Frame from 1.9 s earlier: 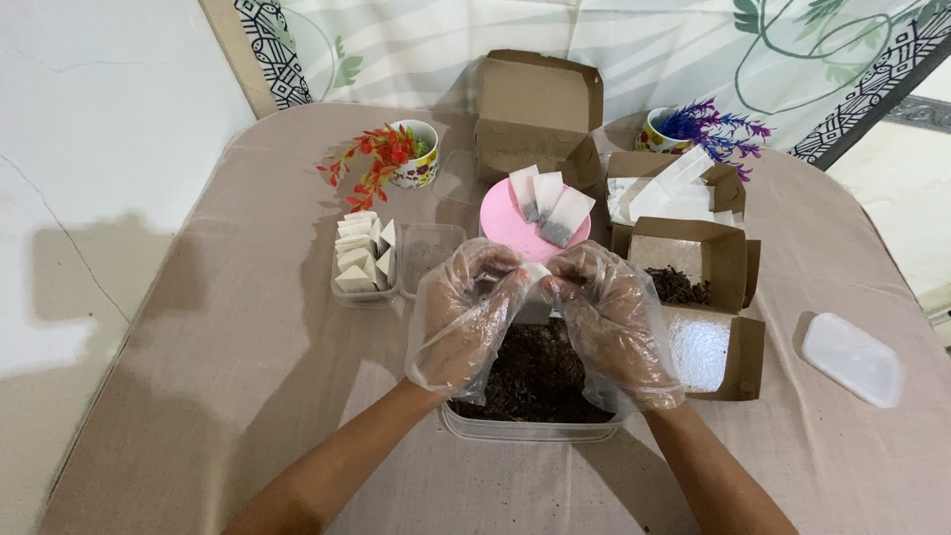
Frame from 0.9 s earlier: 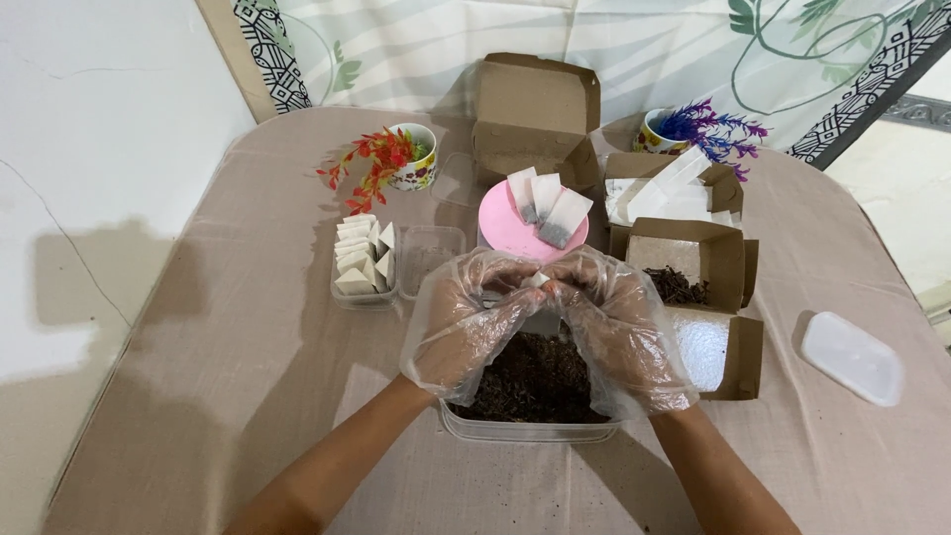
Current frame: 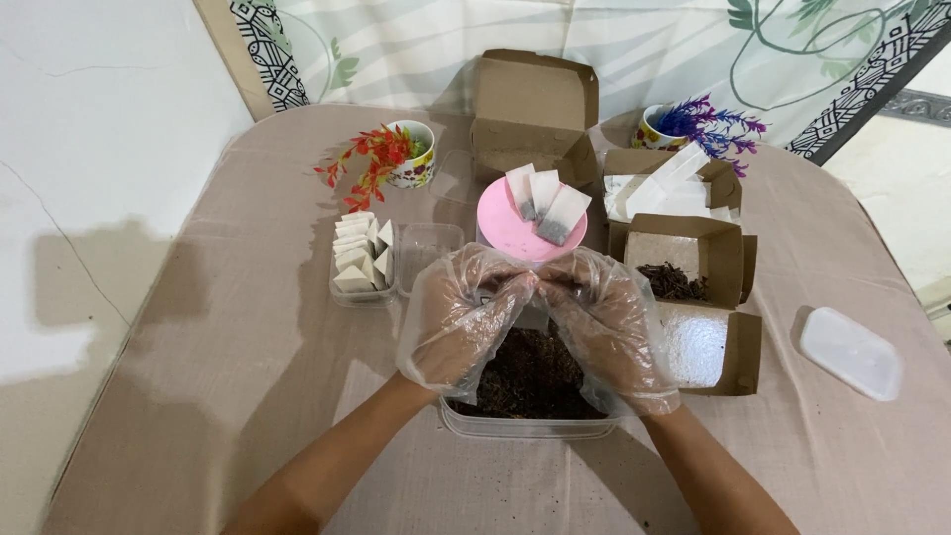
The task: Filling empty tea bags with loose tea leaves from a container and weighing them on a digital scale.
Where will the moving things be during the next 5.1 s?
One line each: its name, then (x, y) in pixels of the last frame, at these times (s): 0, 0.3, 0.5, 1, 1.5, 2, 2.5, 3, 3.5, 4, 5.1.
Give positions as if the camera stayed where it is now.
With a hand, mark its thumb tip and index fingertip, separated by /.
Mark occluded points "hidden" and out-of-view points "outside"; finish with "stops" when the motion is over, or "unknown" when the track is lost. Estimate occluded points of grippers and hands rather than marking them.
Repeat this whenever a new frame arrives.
filled white tea bag: (532, 309) (533, 311) (529, 305) (535, 292) (533, 294) (534, 306) (532, 313) (535, 299) (505, 261) (421, 248) (424, 244)
left hand: (532, 276)/(530, 262) (539, 280)/(540, 269) (536, 271)/(530, 268) (534, 286)/(535, 256) (532, 297)/(532, 264) (532, 284)/(528, 272) (539, 287)/(533, 279) (548, 314)/(547, 304) (541, 390)/(521, 396) (528, 400)/(495, 404) (524, 397)/(500, 400)
right hand: (530, 283)/(529, 266) (535, 283)/(531, 272) (532, 278)/(541, 260) (545, 272)/(543, 262) (533, 284)/(544, 260) (546, 273)/(547, 271) (547, 298)/(560, 268) (551, 274)/(555, 283) (515, 244)/(520, 242) (426, 232)/(429, 241) (502, 155)/(500, 161)

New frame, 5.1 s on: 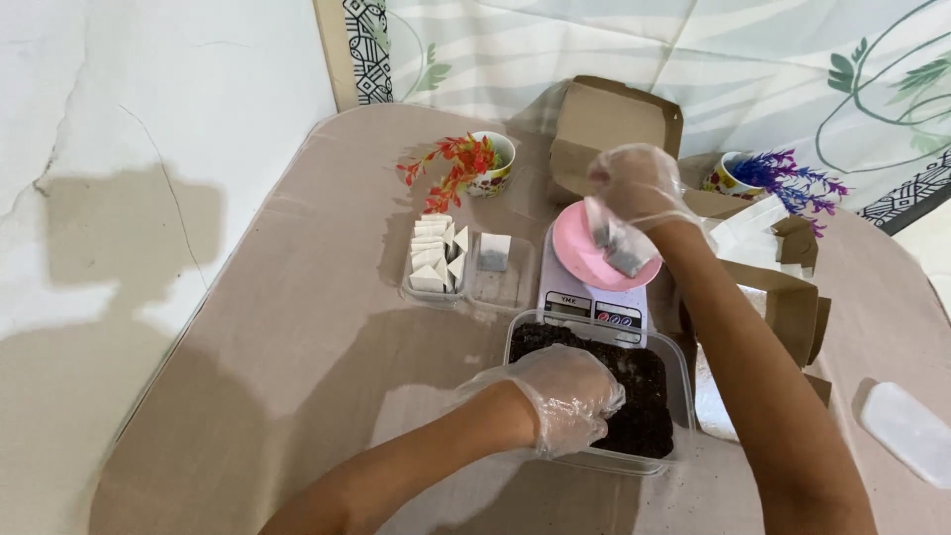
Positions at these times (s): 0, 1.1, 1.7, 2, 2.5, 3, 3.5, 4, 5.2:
filled white tea bag: (597, 221) (600, 183) (621, 295) (615, 292) (615, 291) (622, 325) (625, 329) (630, 326) (636, 332)
left hand: (597, 423)/(572, 422) (606, 370)/(601, 374) (635, 302)/(617, 286) (545, 281)/(600, 288) (600, 294)/(601, 288) (624, 307)/(622, 293) (635, 305)/(628, 293) (645, 305)/(633, 289) (654, 328)/(641, 291)
right hand: (591, 180)/(586, 185) (620, 164)/(616, 166) (638, 298)/(629, 283) (628, 326)/(615, 310) (642, 299)/(621, 288) (635, 311)/(642, 305) (635, 306)/(633, 293) (652, 306)/(641, 304) (641, 311)/(631, 310)

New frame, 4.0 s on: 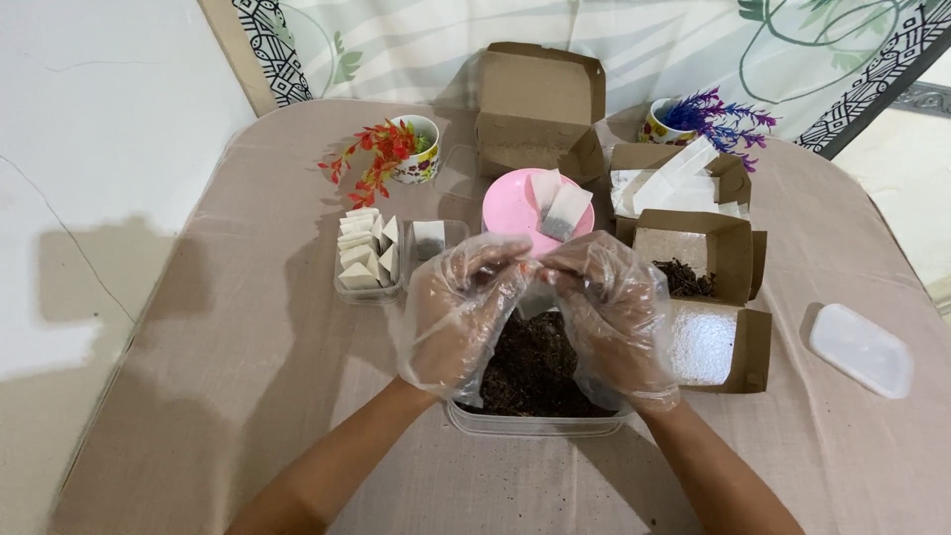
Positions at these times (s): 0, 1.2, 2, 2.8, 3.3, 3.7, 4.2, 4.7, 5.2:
filled white tea bag: (535, 291) (541, 296) (538, 297) (536, 288) (535, 289) (538, 297) (531, 286) (556, 278) (442, 240)
left hand: (536, 268)/(526, 253) (549, 290)/(537, 254) (534, 275)/(529, 265) (540, 299)/(531, 264) (539, 290)/(533, 263) (536, 276)/(526, 272) (572, 299)/(566, 273) (539, 321)/(542, 325) (534, 409)/(514, 401)
right hand: (550, 267)/(545, 267) (539, 274)/(532, 274) (545, 276)/(543, 271) (555, 269)/(549, 256) (549, 272)/(551, 258) (545, 254)/(559, 260) (546, 266)/(557, 262) (582, 265)/(585, 260) (438, 223)/(453, 246)

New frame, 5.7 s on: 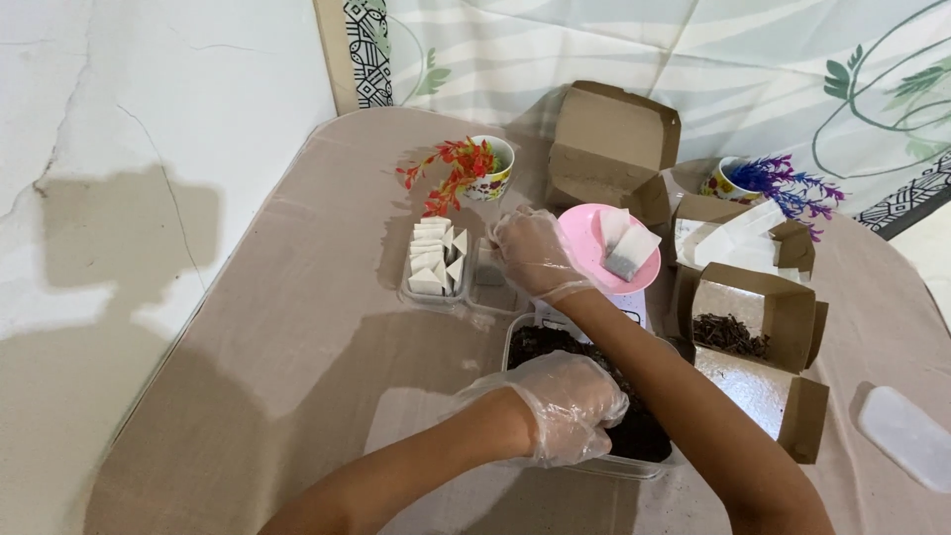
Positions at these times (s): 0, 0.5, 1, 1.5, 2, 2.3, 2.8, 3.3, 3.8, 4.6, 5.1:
filled white tea bag: (614, 226) (615, 228) (617, 231) (620, 222) (643, 254) (631, 308) (627, 304) (631, 303) (630, 313) (644, 321) (646, 325)
left hand: (591, 438)/(568, 425) (587, 408)/(576, 421) (611, 408)/(578, 405) (610, 407)/(578, 401) (621, 330)/(596, 291) (629, 313)/(616, 303) (632, 291)/(620, 299) (642, 296)/(629, 296) (634, 295)/(625, 295) (644, 320)/(632, 308) (642, 318)/(626, 300)
right hand: (491, 240)/(505, 252) (595, 204)/(579, 207) (620, 217)/(624, 213) (641, 197)/(627, 200) (670, 232)/(659, 221) (653, 305)/(643, 285) (638, 331)/(621, 310) (632, 295)/(640, 287) (633, 308)/(627, 297) (629, 318)/(635, 300) (645, 306)/(639, 303)

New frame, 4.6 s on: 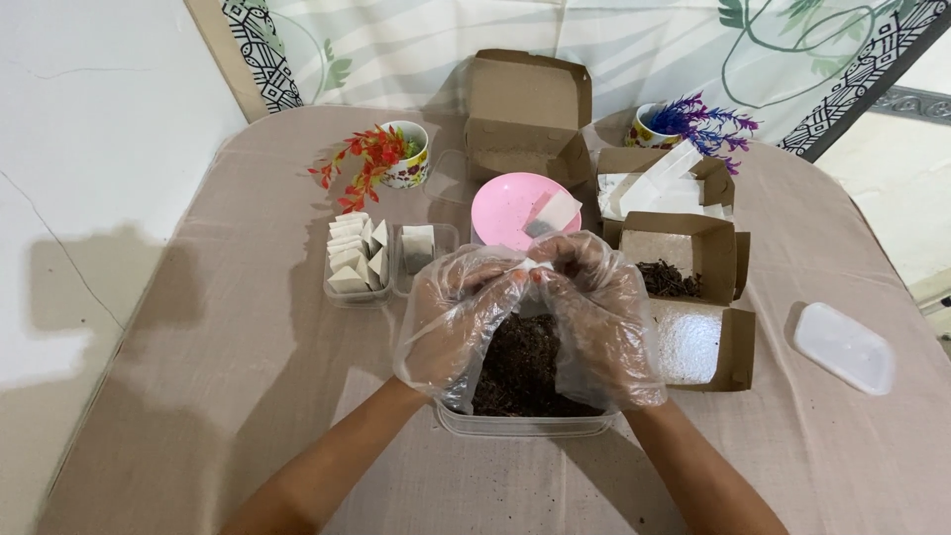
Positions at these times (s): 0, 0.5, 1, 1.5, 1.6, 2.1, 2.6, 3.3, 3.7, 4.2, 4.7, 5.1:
filled white tea bag: (532, 282) (531, 286) (529, 287) (531, 288) (531, 290) (529, 288) (527, 297) (520, 287) (526, 296) (522, 306) (531, 290) (534, 272)
left hand: (527, 282)/(518, 272) (527, 280)/(512, 264) (526, 281)/(513, 265) (514, 276)/(515, 259) (520, 278)/(520, 259) (525, 285)/(520, 267) (520, 274)/(517, 251) (531, 295)/(522, 266) (521, 284)/(520, 263) (520, 279)/(523, 272) (546, 294)/(541, 278) (532, 355)/(532, 356)
right hand: (523, 282)/(528, 263) (528, 267)/(525, 265) (525, 266)/(532, 265) (524, 269)/(531, 264) (525, 272)/(525, 269) (529, 267)/(531, 263) (543, 278)/(532, 267) (517, 278)/(522, 268) (545, 271)/(534, 268) (524, 270)/(548, 257) (540, 279)/(553, 280) (538, 257)/(545, 260)

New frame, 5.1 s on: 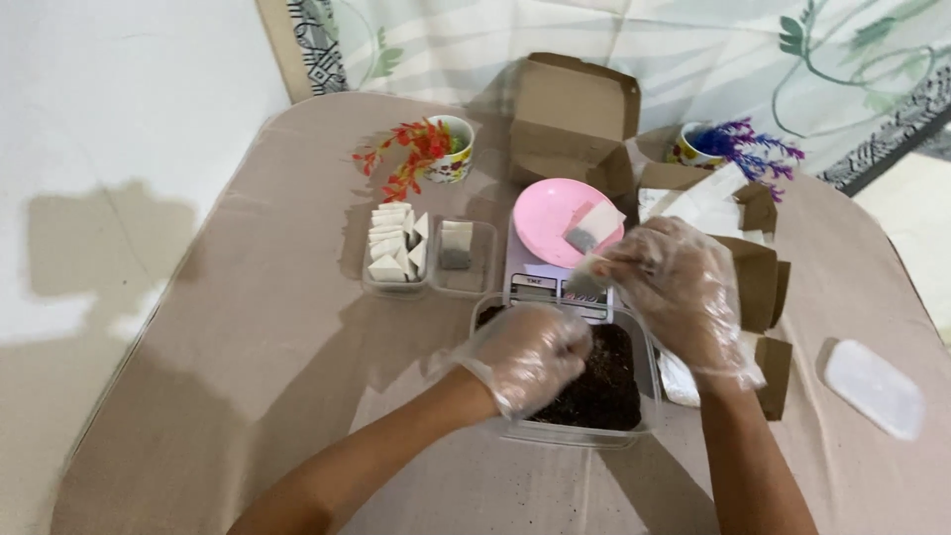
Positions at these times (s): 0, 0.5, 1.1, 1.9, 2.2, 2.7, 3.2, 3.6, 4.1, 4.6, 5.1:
filled white tea bag: (588, 276) (461, 244) (456, 252) stops
long empty white tea bag: (704, 196) (704, 196) (704, 196) (704, 196) (704, 196) (704, 196) (720, 191) (737, 185) (766, 176) (669, 290) (647, 309)
left hand: (577, 360)/(576, 360) (556, 387)/(546, 393) (556, 395)/(538, 392) (534, 379)/(537, 391) (552, 357)/(538, 367) (547, 326)/(550, 341) (553, 322)/(564, 328) (561, 310)/(569, 323) (579, 307)/(586, 287) (696, 260)/(679, 232) (647, 255)/(622, 251)
right hand: (596, 262)/(602, 266) (475, 235)/(482, 239) (459, 232)/(465, 246) (458, 259)/(459, 271) (552, 257)/(554, 268) (640, 288)/(619, 282) (685, 209)/(684, 199) (687, 197)/(684, 203) (797, 162)/(797, 159) (681, 257)/(678, 262) (637, 293)/(631, 291)

